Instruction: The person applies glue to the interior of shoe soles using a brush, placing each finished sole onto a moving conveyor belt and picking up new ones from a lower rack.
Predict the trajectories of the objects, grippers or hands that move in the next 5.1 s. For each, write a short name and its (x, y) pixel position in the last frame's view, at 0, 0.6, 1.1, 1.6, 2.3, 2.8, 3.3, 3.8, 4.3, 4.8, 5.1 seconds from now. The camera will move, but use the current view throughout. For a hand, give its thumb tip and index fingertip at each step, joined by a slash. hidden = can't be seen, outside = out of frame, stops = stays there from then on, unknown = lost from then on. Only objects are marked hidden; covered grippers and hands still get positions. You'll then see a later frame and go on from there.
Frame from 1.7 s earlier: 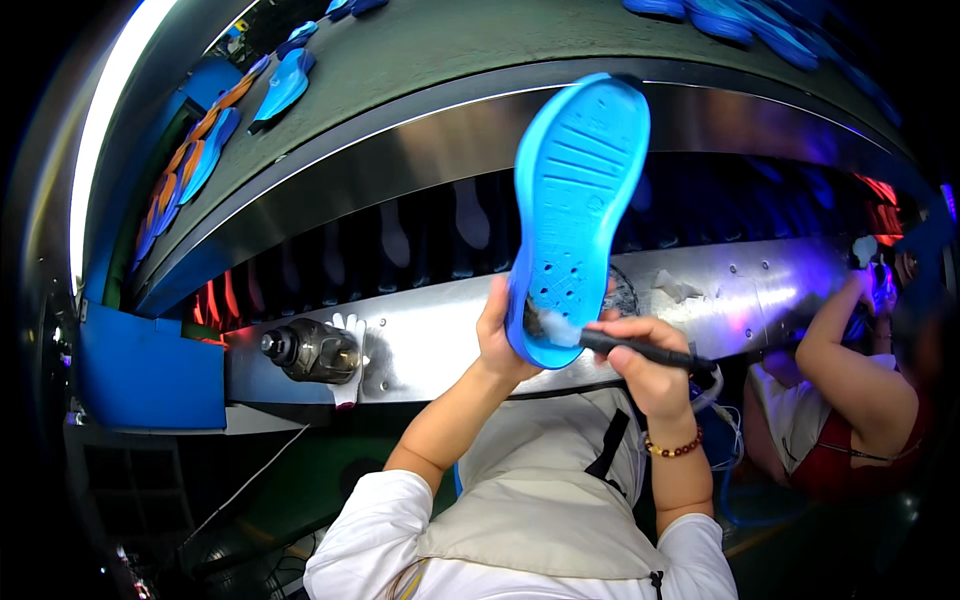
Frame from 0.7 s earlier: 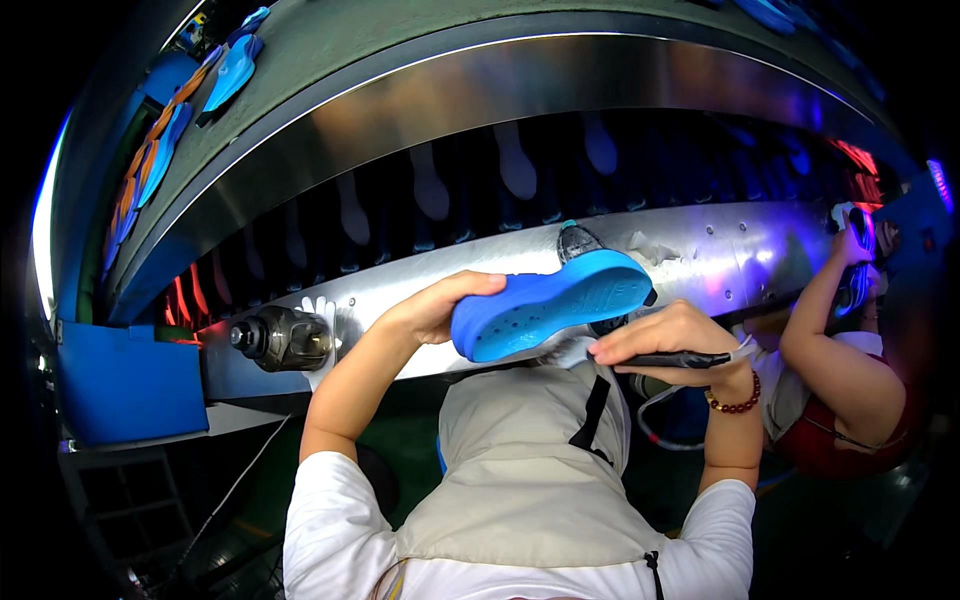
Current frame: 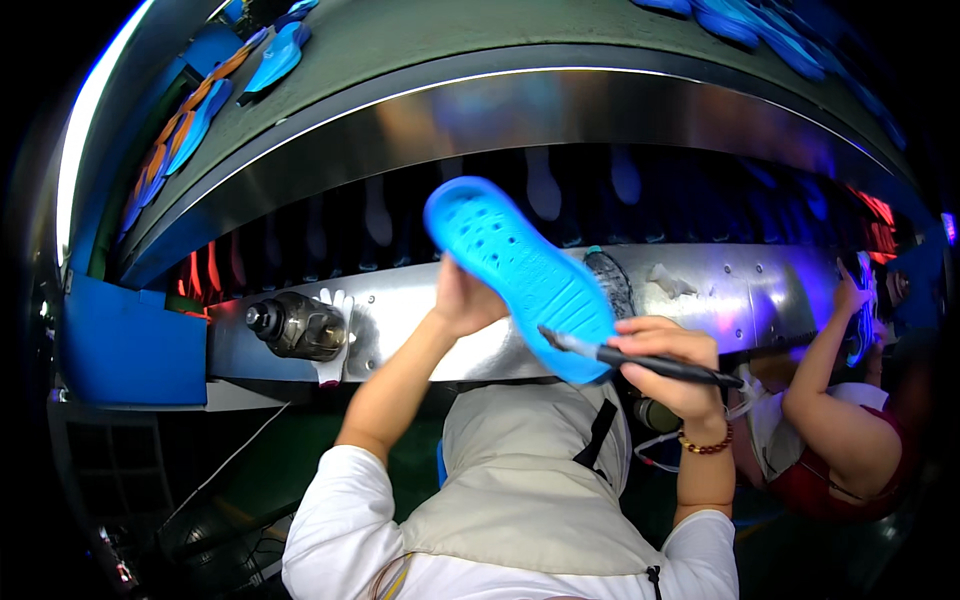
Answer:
black glue brush with tube: (633, 360) (619, 323) (637, 363) (613, 345) (628, 365) (669, 350) (709, 264) (678, 297) (698, 345) (672, 331) (668, 333)
blue shoe sole: (523, 279) (539, 281) (523, 235) (581, 199) (626, 296) (597, 309) (614, 278) (595, 262) (480, 107) (352, 14) (352, 14)
blue shoe sole: (663, 4) (663, 4) (663, 4) (663, 4) (663, 4) (663, 4) (663, 4) (663, 4) (663, 4) (663, 4) outside
left hand: (453, 235)/(526, 240) (476, 240)/(566, 237) (446, 197)/(557, 188) (508, 225)/(567, 212) (585, 247)/(611, 273) (580, 276)/(587, 296) (573, 256)/(608, 262) (539, 247)/(584, 259) (352, 143)/(443, 109) outside (646, 21)/(620, 2)
right hand: (623, 369)/(621, 345) (603, 326)/(603, 306) (620, 383)/(615, 357) (600, 359)/(598, 335) (625, 374)/(614, 356) (653, 358)/(642, 343) (689, 263)/(686, 253) (670, 291)/(669, 269) (720, 348)/(705, 333) (683, 328)/(673, 316) (689, 328)/(672, 318)

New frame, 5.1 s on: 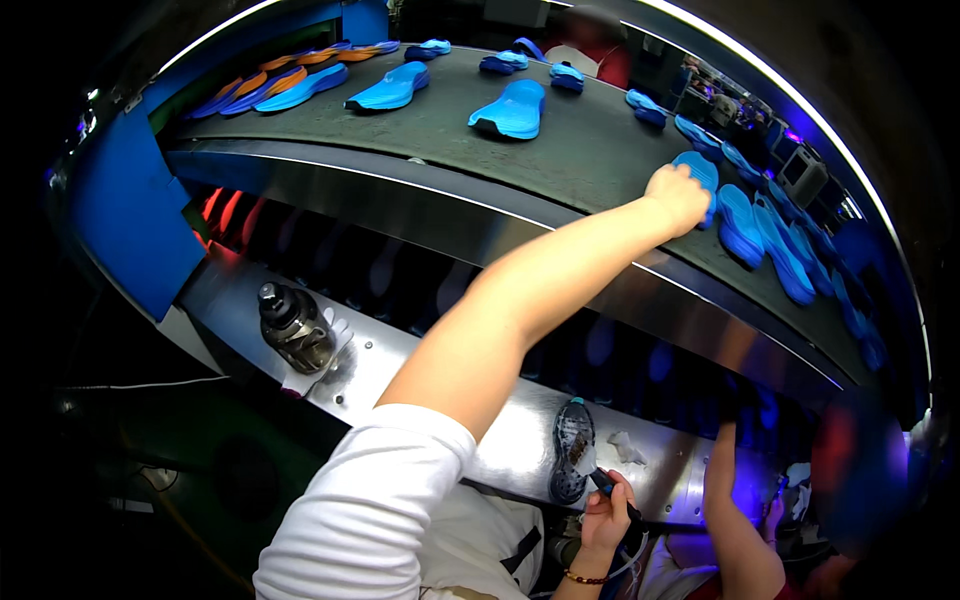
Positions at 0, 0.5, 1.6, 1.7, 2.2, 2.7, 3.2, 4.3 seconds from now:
black glue brush with tube: (605, 483) (602, 485) (609, 437) (613, 428) (585, 473) (592, 492) (583, 494) (572, 534)
blue shoe sole: (696, 183) (543, 126) (543, 448) (544, 447) (527, 426) (548, 415) (538, 381) (566, 481)
left hand: (700, 228)/(688, 203) (528, 145)/(503, 134) (512, 395)/(576, 439) (513, 398)/(578, 435) (501, 375)/(560, 412) (514, 366)/(579, 399) (476, 344)/(563, 364) (554, 451)/(557, 470)
right hand: (624, 484)/(612, 472) (614, 482)/(605, 470) (610, 435)/(608, 421) (605, 423)/(605, 410) (575, 479)/(574, 463) (567, 498)/(569, 480) (569, 499)/(574, 481) (564, 544)/(558, 530)

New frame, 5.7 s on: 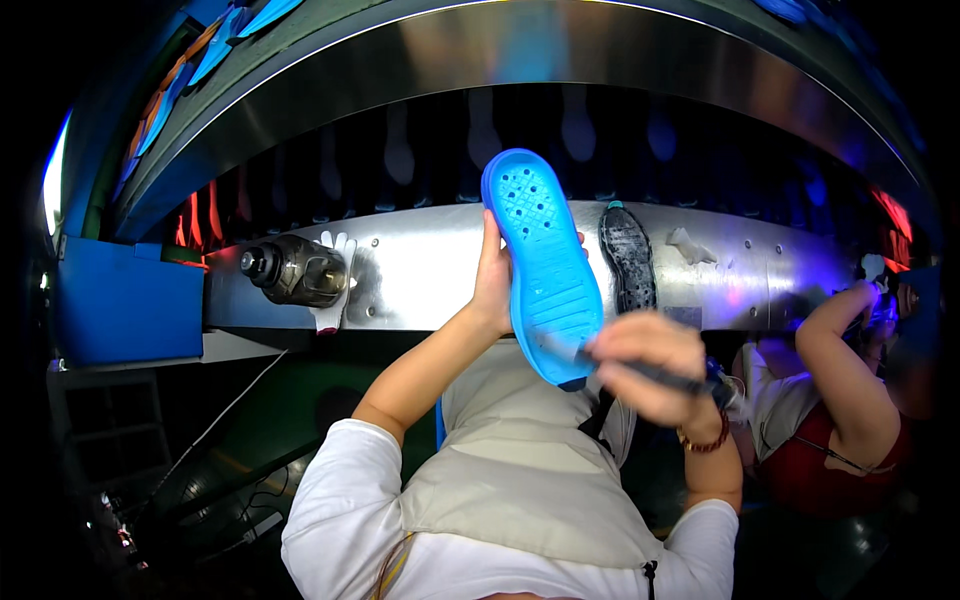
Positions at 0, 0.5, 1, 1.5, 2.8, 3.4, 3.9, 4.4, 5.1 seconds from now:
black glue brush with tube: (630, 364) (623, 372) (628, 321) (617, 338) (671, 339) (625, 240) (629, 238) (605, 275) (714, 296)
blue shoe sole: (545, 267) (526, 225) (564, 182) (598, 181) (570, 269) (583, 254) (590, 246) (572, 248) (553, 226)
left hand: (481, 212)/(568, 219) (445, 172)/(550, 166) (494, 204)/(568, 194) (520, 187)/(587, 192) (544, 237)/(563, 260) (576, 234)/(592, 257) (561, 226)/(580, 239) (540, 231)/(567, 237) (508, 217)/(547, 221)
right hand: (607, 373)/(602, 353) (607, 386)/(600, 368) (618, 335)/(621, 306) (608, 352)/(603, 330) (657, 357)/(646, 332) (601, 223)/(603, 252) (629, 204)/(620, 231) (590, 270)/(599, 248) (755, 307)/(727, 289)

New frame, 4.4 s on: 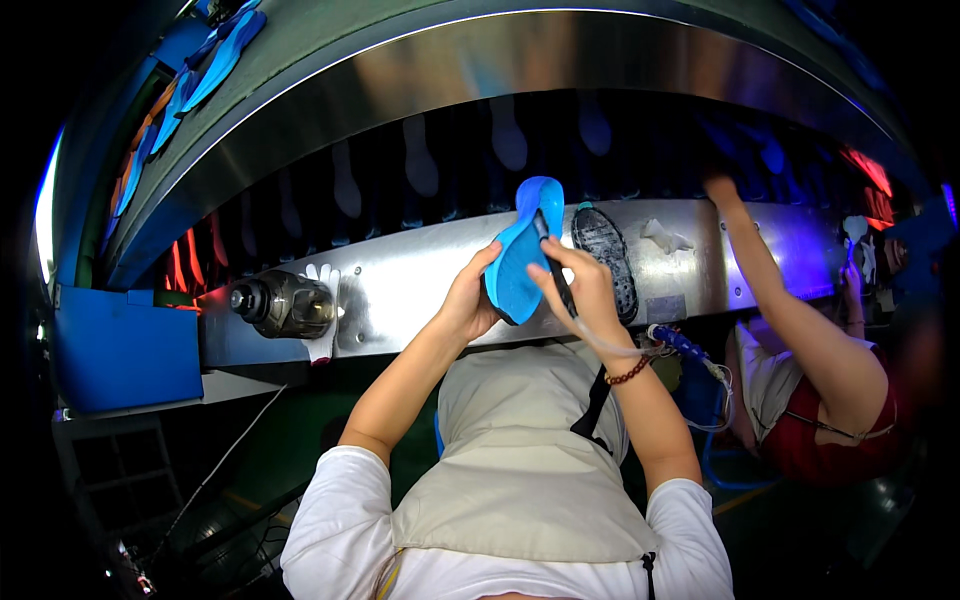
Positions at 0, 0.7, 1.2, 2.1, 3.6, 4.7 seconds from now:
black glue brush with tube: (557, 270) (666, 272) (672, 267) (676, 283) (617, 338) (630, 325)
blue shoe sole: (525, 250) (504, 233) outside (276, 22) stops
blue shoe sole: hidden outside outside outside (535, 260) (510, 210)
left hand: (491, 239)/(519, 241) (461, 231)/(499, 230) (224, 49)/outside outside (478, 223)/(554, 229) (409, 212)/(530, 170)
right hand: (541, 267)/(547, 246) (708, 275)/(677, 263) (704, 270)/(678, 257) (670, 282)/(672, 263) (601, 352)/(594, 332) (619, 338)/(611, 317)

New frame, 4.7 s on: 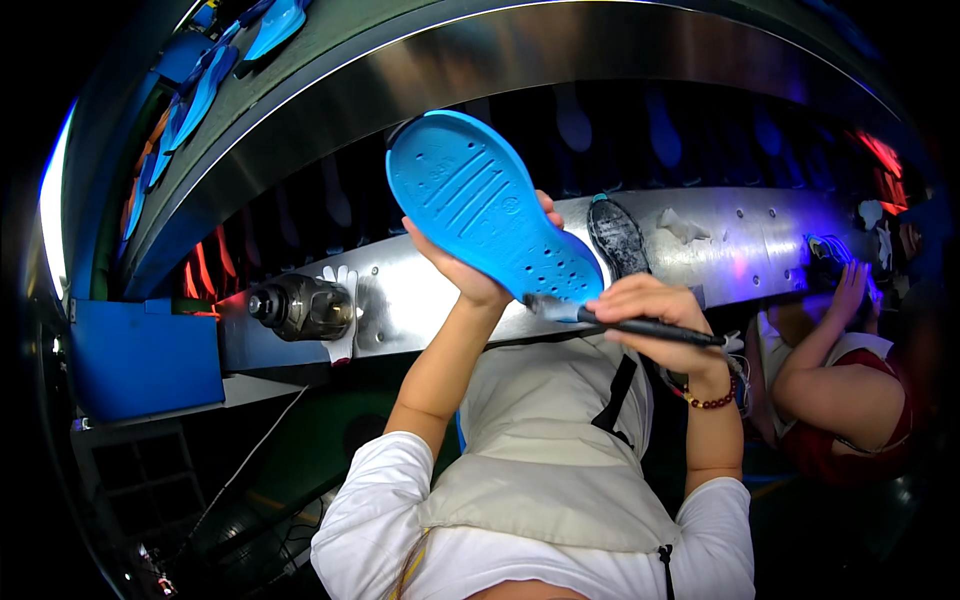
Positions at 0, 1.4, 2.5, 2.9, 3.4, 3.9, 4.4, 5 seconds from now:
black glue brush with tube: (622, 322) (662, 357) (603, 358) (622, 362) (624, 275) (625, 295) (642, 322) (638, 274)
blue shoe sole: (492, 214) (585, 301) (528, 242) (517, 227) (533, 174) (556, 147) (604, 280) (588, 251)
left hand: (396, 223)/(513, 171) (548, 268)/(572, 281) (465, 201)/(545, 195) (438, 191)/(534, 165) (463, 215)/(546, 178) (487, 179)/(556, 169) (584, 234)/(601, 273) (537, 226)/(579, 241)
right hand: (612, 336)/(603, 315) (651, 366)/(631, 353) (584, 348)/(577, 336) (603, 356)/(592, 337) (638, 283)/(630, 265) (617, 311)/(608, 286) (635, 344)/(619, 329) (643, 281)/(626, 260)

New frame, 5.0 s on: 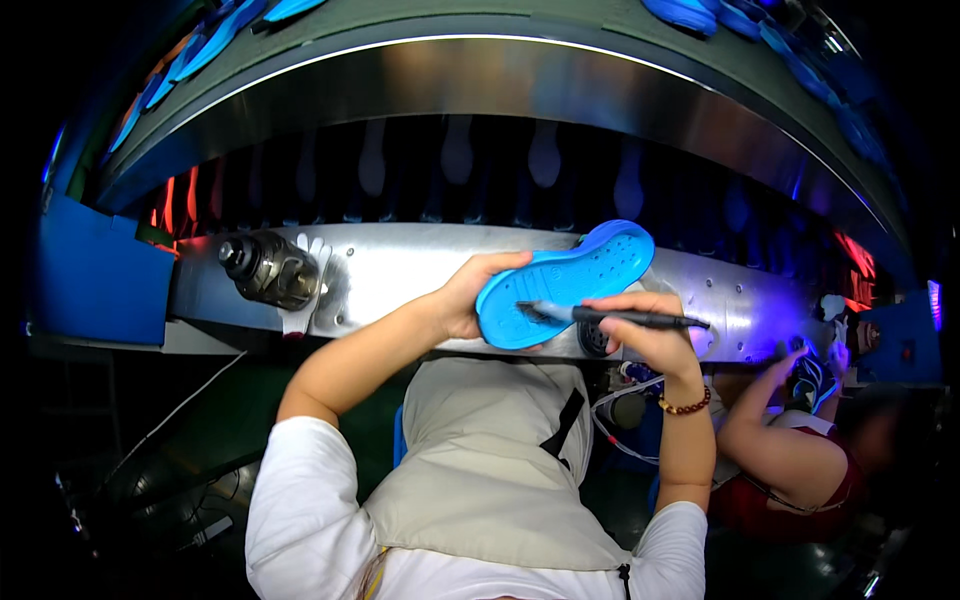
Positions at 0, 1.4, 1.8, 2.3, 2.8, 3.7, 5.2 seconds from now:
black glue brush with tube: (607, 315) (628, 334) (623, 330) (605, 328) (615, 323) (661, 317) (673, 319)
blue shoe sole: (566, 285) outside stops
blue shoe sole: (682, 13) (682, 13) outside outside outside (499, 258) (588, 279)
blue shoe sole: hidden outside outside outside (763, 34) (763, 34) hidden
blue shoe sole: hidden (722, 3) (722, 3) outside (793, 54) (793, 54) hidden
left hand: (528, 251)/(559, 274) (655, 5)/outside (661, 10)/outside outside (731, 29)/(735, 18) (484, 250)/(520, 255) (540, 221)/(615, 246)
right hand: (610, 322)/(599, 300) (642, 334)/(634, 324) (632, 331)/(626, 320) (607, 330)/(600, 318) (620, 325)/(612, 313) (659, 316)/(660, 302) (648, 326)/(650, 306)

